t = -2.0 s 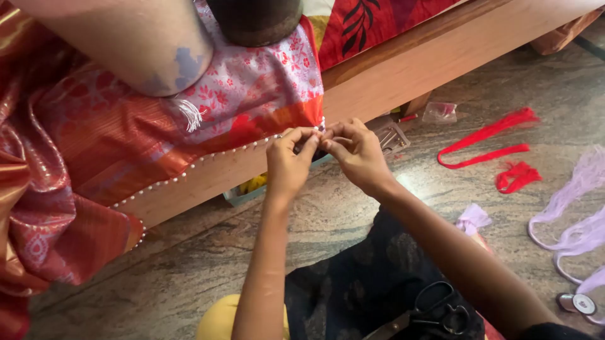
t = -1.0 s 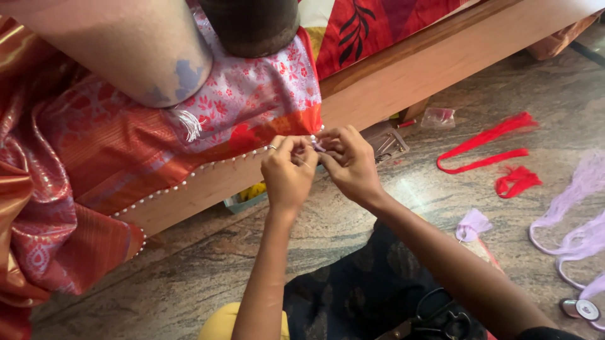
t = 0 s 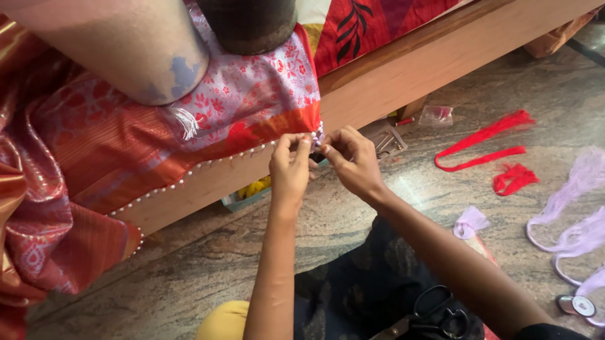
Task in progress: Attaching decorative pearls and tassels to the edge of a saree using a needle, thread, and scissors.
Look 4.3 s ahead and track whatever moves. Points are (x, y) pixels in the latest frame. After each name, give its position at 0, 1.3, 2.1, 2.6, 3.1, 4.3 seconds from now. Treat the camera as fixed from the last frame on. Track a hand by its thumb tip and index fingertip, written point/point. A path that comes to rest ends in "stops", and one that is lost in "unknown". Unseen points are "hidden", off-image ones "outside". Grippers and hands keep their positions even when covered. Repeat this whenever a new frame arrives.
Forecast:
left hand: (308, 137)/(310, 142) (305, 144)/(305, 144) (307, 148)/(308, 150) (306, 152)/(306, 154) (307, 151)/(310, 153) (297, 129)/(307, 149)
right hand: (325, 147)/(328, 148) (326, 139)/(322, 138) (330, 137)/(326, 135) (325, 147)/(326, 133) (317, 151)/(317, 147) (315, 133)/(315, 136)

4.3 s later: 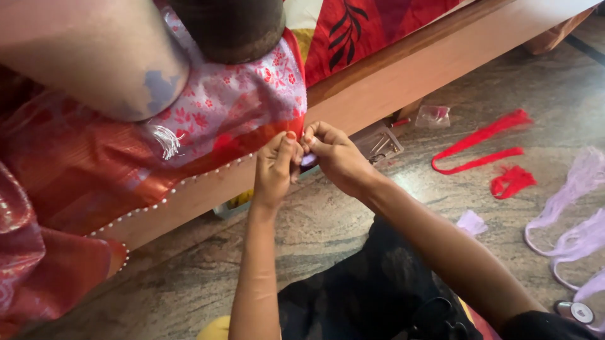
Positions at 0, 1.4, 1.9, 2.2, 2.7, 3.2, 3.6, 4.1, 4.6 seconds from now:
black-handled metal scissors: (425, 328) (425, 328) (406, 324) (404, 318) (420, 215) (404, 189) (395, 187) (394, 186) (401, 186)
red and lilac pearl-edged saree: (140, 161) (138, 150) (142, 150) (144, 148) (138, 149) (136, 152) (136, 148) (137, 146) (140, 153)
small lavender tassel: (308, 160) (299, 144) (306, 130) (303, 132) (295, 141) (290, 137) (293, 137) (296, 136) (301, 137)
left hand: (287, 135)/(298, 155) (295, 159)/(298, 163) (315, 146)/(289, 135) (314, 127)/(291, 129) (286, 144)/(289, 151) (282, 138)/(286, 136) (285, 143)/(289, 139) (289, 143)/(291, 143) (285, 139)/(289, 135)
right hand: (306, 138)/(306, 141) (374, 271)/(383, 267) (442, 323)/(433, 314) (434, 320)/(420, 304) (414, 241)/(427, 240) (389, 202)/(400, 216) (384, 198)/(398, 217) (380, 202)/(399, 212) (399, 210)/(410, 222)

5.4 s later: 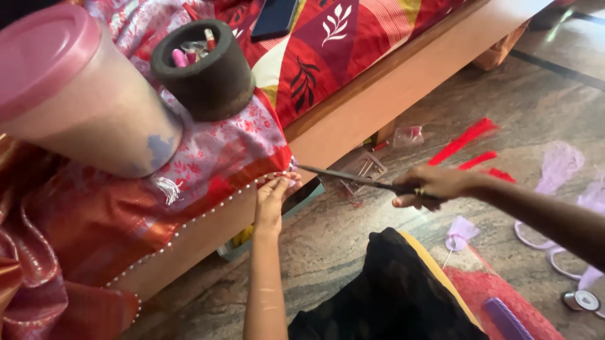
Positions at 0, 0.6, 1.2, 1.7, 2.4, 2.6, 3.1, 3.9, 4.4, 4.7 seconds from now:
black-handled metal scissors: (371, 182) (373, 187) (366, 181) (362, 178) (365, 178) (364, 177) (367, 178) (369, 179) (412, 259) (415, 318)
red and lilac pearl-edged saree: (142, 210) (152, 202) (156, 203) (156, 201) (157, 202) (157, 202) (157, 203) (155, 203) (153, 208) (148, 210)
right hand: (394, 204)/(411, 206) (412, 208)/(431, 192) (394, 198)/(397, 186) (396, 197)/(410, 176) (401, 196)/(415, 180) (400, 194)/(413, 176) (403, 197)/(417, 172) (402, 199)/(409, 176) (439, 274)/(443, 252) (464, 338)/(447, 314)

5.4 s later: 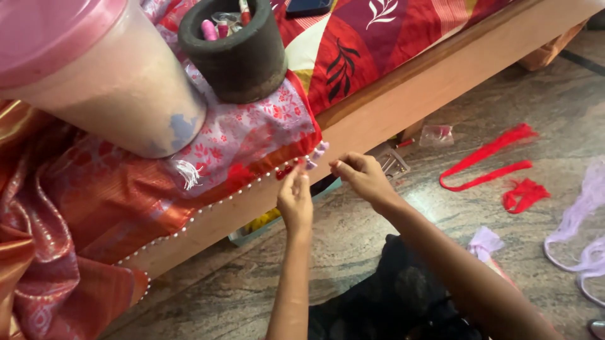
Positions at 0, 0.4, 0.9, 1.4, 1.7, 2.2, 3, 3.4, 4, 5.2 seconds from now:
black-handled metal scissors: hidden hidden hidden (429, 327) (429, 327) (429, 327) (403, 332) (426, 251) (385, 186) (390, 183)
red and lilac pearl-edged saree: (161, 192) (160, 197) (165, 190) (160, 186) (163, 190) (165, 191) (163, 189) (153, 191) (148, 192) (149, 194)
small lavender tassel: (310, 164) (317, 176) hidden hidden hidden hidden hidden (319, 176) stops
small lavender tassel: (321, 148) (321, 148) (325, 174) hidden hidden hidden (346, 169) (334, 158) (309, 143) (309, 145)
left hand: (304, 175)/(300, 164) (314, 178)/(321, 175) (322, 193)/(321, 189) (328, 174)/(332, 167) (322, 172)/(318, 174) (325, 173)/(316, 175) (330, 174)/(331, 168) (319, 159)/(324, 163) (301, 145)/(309, 147) (303, 148)/(311, 151)
right hand: (336, 163)/(332, 168) (331, 171)/(325, 174) (326, 178)/(320, 185) (334, 175)/(332, 166) (335, 176)/(335, 177) (341, 179)/(339, 182) (437, 333)/(438, 329) (448, 264)/(445, 256) (383, 230)/(407, 219) (391, 222)/(414, 212)

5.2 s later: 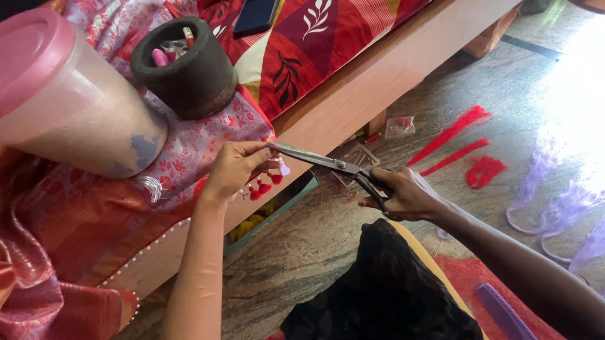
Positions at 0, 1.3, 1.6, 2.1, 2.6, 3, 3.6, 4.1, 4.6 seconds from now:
small lavender tassel: (269, 145) (266, 154) (268, 157) (267, 157) (268, 159) (266, 160) (271, 161) (266, 164) (266, 166)
left hand: (270, 150)/(279, 151) (268, 160)/(276, 161) (269, 161)/(277, 162) (269, 164)/(278, 166) (267, 164)/(276, 163) (270, 168)/(278, 169) (270, 167)/(278, 164) (272, 169)/(279, 170) (273, 172)/(280, 171)
right hand: (360, 205)/(380, 193) (360, 214)/(368, 200) (360, 209)/(377, 198) (363, 211)/(383, 198) (365, 207)/(383, 194) (364, 208)/(383, 193) (371, 209)/(395, 193) (367, 202)/(386, 189) (368, 206)/(391, 188)

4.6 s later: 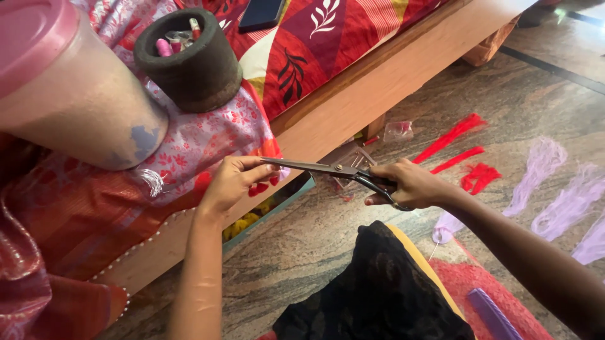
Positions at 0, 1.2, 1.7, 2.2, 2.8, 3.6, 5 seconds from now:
black-handled metal scissors: (344, 171) (386, 304) (378, 296) (374, 299) (374, 243) (355, 183) (354, 177)
red and lilac pearl-edged saree: (130, 205) (126, 208) (127, 206) (126, 212) (136, 205) (145, 209) (137, 209)
small lavender tassel: (266, 161) (287, 147) (287, 147) (287, 147) (287, 147) hidden hidden
left hand: (271, 168)/(279, 167) (282, 164)/(278, 158) (246, 177)/(269, 152) (272, 167)/(274, 162) (245, 182)/(256, 173) (285, 188)/(293, 185) (282, 189)/(288, 187)
right hand: (366, 206)/(389, 189) (405, 325)/(413, 300) (404, 305)/(404, 300) (405, 300)/(403, 301) (401, 270)/(399, 256) (387, 202)/(385, 182) (394, 188)/(392, 178)

